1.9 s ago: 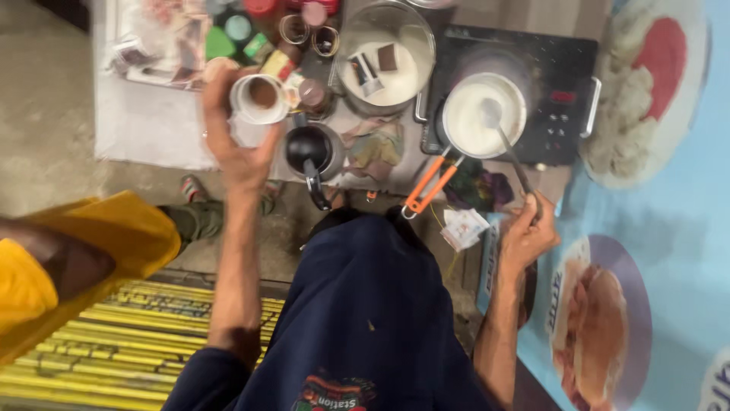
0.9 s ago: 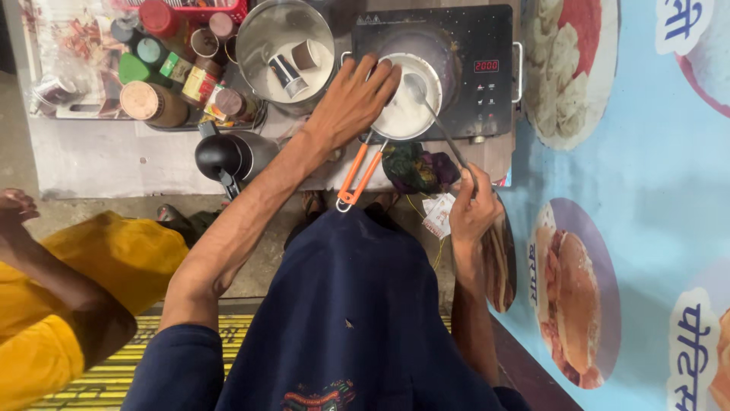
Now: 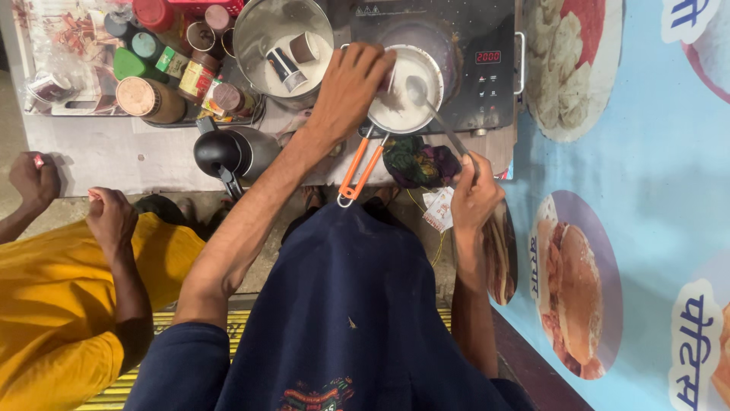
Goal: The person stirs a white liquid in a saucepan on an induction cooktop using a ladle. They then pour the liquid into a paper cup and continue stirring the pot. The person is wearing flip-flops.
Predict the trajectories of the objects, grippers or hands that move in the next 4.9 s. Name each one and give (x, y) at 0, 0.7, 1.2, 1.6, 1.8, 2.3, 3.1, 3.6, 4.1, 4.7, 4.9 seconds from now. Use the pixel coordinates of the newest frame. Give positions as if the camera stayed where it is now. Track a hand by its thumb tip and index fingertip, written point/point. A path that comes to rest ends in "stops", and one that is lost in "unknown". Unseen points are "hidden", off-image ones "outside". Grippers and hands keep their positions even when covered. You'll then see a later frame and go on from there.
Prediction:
small paper cup with brown powder: (386, 78) (330, 101) (320, 123) (306, 128) (303, 123) (355, 114) (390, 65) (344, 57) (128, 178) (141, 177) (141, 177)
long steel ladle: (445, 126) (447, 116) (426, 124) (459, 111) (473, 104) (445, 124) (461, 126) (439, 143) (445, 124) (451, 122) (460, 118)
left hand: (379, 88)/(389, 49) (345, 127)/(322, 86) (329, 143)/(310, 105) (321, 145)/(296, 110) (319, 140)/(295, 106) (359, 133)/(342, 80) (403, 87)/(414, 62) (360, 85)/(330, 40) (141, 169)/(113, 171) (124, 188)/(79, 196) (182, 176)/(144, 180)
right hand: (470, 159)/(467, 152) (479, 163)/(478, 155) (459, 144)/(459, 141) (491, 160)/(490, 153) (505, 161)/(505, 154) (476, 147)/(472, 146) (485, 158)/(483, 152) (469, 154)/(468, 149) (473, 157)/(471, 151) (486, 170)/(485, 165) (494, 179)/(495, 169)

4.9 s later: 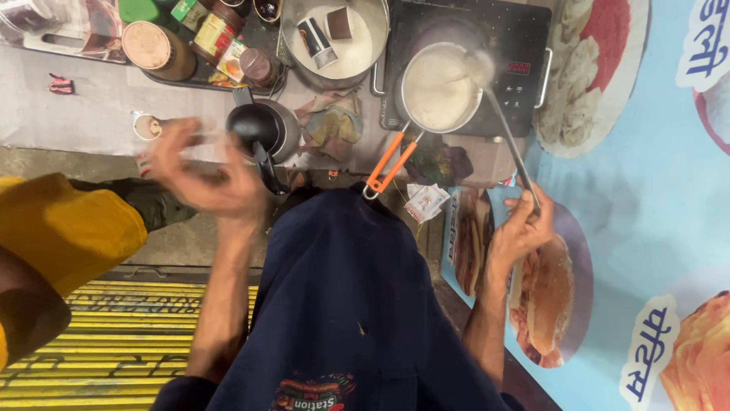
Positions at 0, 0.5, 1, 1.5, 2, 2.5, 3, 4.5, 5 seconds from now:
long steel ladle: (504, 128) (483, 121) (483, 130) (450, 114) (454, 128) (477, 130) (463, 130) (487, 123) (453, 127)
steel saucepan with orange handle: (441, 89) (440, 89) (441, 89) (419, 78) (431, 82) (437, 92) (440, 90) (429, 85) (431, 89)
left hand: (230, 137)/(195, 135) (401, 178)/(384, 141) (401, 179)/(383, 153) (380, 175)/(360, 147) (385, 171)/(365, 148) (390, 179)/(371, 162) (396, 181)/(378, 165) (388, 169)/(366, 149) (389, 166)/(376, 152)
right hand: (526, 192)/(527, 182) (510, 135)/(509, 132) (511, 175)/(508, 170) (467, 133)/(465, 133) (478, 149)/(473, 147) (506, 171)/(504, 161) (498, 154)/(498, 153) (507, 144)/(503, 138) (491, 150)/(487, 147)

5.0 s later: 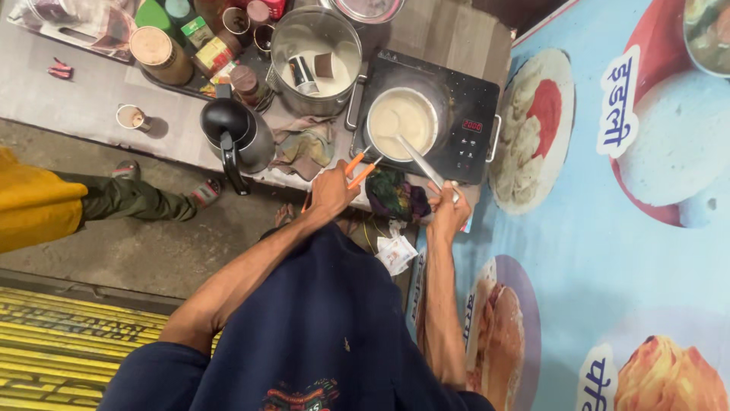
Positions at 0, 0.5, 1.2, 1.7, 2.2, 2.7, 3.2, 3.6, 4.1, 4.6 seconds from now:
long steel ladle: (419, 159) (452, 142) (425, 161) (478, 147) (423, 156) (481, 151) (441, 157) (437, 155) (447, 154) (431, 155)
right hand: (451, 182)/(448, 180) (473, 196)/(475, 186) (455, 183)/(452, 181) (500, 208)/(499, 202) (450, 176)/(447, 176) (497, 214)/(497, 209) (463, 168)/(462, 168) (461, 191)/(462, 188) (472, 198)/(472, 189) (459, 186)/(457, 184)

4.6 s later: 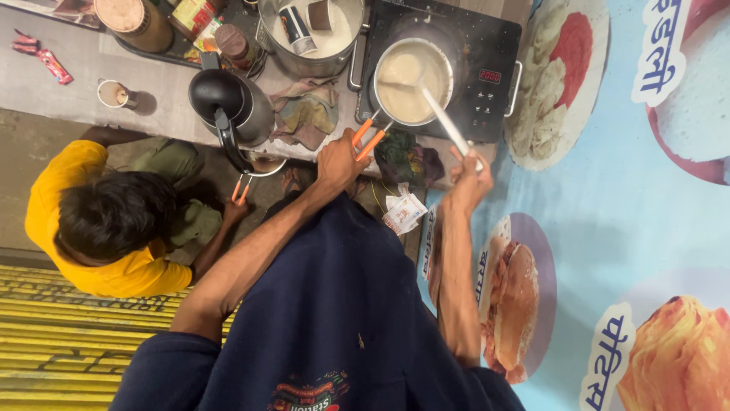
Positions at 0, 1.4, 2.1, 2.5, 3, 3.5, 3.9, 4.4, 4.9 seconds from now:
long steel ladle: (441, 115) (458, 117) (439, 119) (474, 120) (442, 100) (432, 127) (484, 125) (436, 113) (485, 124)
right hand: (473, 148)/(470, 146) (483, 160)/(484, 155) (462, 141)/(460, 138) (499, 172)/(498, 166) (474, 138)/(473, 129) (468, 137)/(463, 140) (508, 190)/(507, 183) (459, 139)/(457, 136) (506, 189)/(505, 183)

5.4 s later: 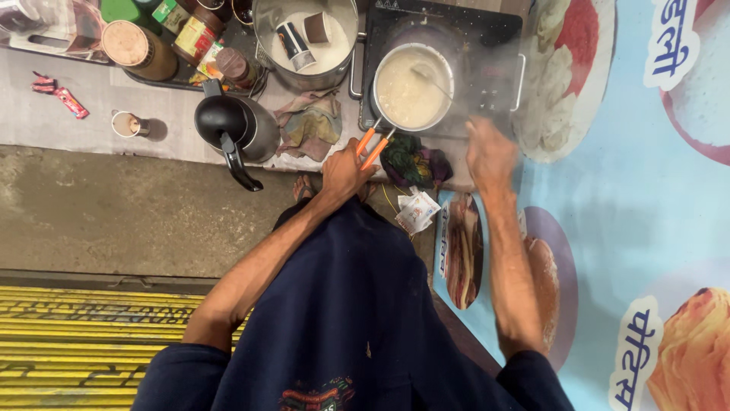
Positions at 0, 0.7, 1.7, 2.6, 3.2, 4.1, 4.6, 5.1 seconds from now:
long steel ladle: (449, 97) (464, 122) (453, 125) (456, 127) (488, 127) (451, 110) (468, 105) (459, 116)
steel saucepan with orange handle: (413, 88) (415, 89) (416, 90) (415, 90) (418, 86) (420, 73) (423, 73) (439, 75)
left hand: (376, 168)/(360, 152) (375, 170)/(362, 153) (377, 170)/(361, 152) (376, 170)/(361, 154) (373, 157)/(364, 147) (376, 149)/(363, 133) (377, 155)/(358, 134) (391, 150)/(370, 124)
right hand: (470, 123)/(471, 117) (497, 169)/(496, 166) (484, 161)/(483, 157) (485, 136)/(482, 135) (515, 186)/(513, 179) (485, 143)/(482, 138) (493, 137)/(494, 129) (476, 125)/(476, 125)

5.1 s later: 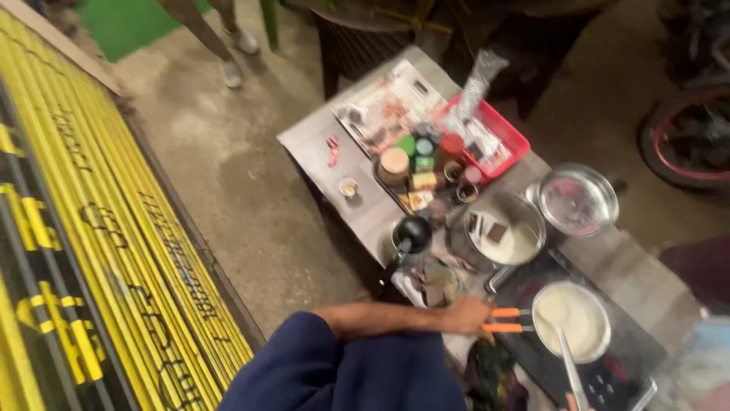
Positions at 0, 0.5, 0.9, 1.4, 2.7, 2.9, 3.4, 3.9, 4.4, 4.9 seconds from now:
long steel ladle: (569, 363) (604, 393) (576, 371) (634, 380) (593, 364) (574, 368) (634, 394) (593, 376) (597, 379) (595, 356)
steel saucepan with orange handle: (570, 323) (576, 342) (584, 328) (586, 327) (572, 321) (572, 320) (570, 318) (572, 322) (569, 315) (568, 317)
left hand: (490, 339)/(488, 308) (493, 344)/(494, 327) (496, 336)/(497, 319) (496, 331)/(498, 317) (486, 330)/(488, 316) stops
right hand: (582, 383)/(581, 384) outside outside outside (597, 409)/(600, 402) (592, 405)/(586, 401) outside (611, 407)/(610, 407) outside (604, 395)/(609, 390)

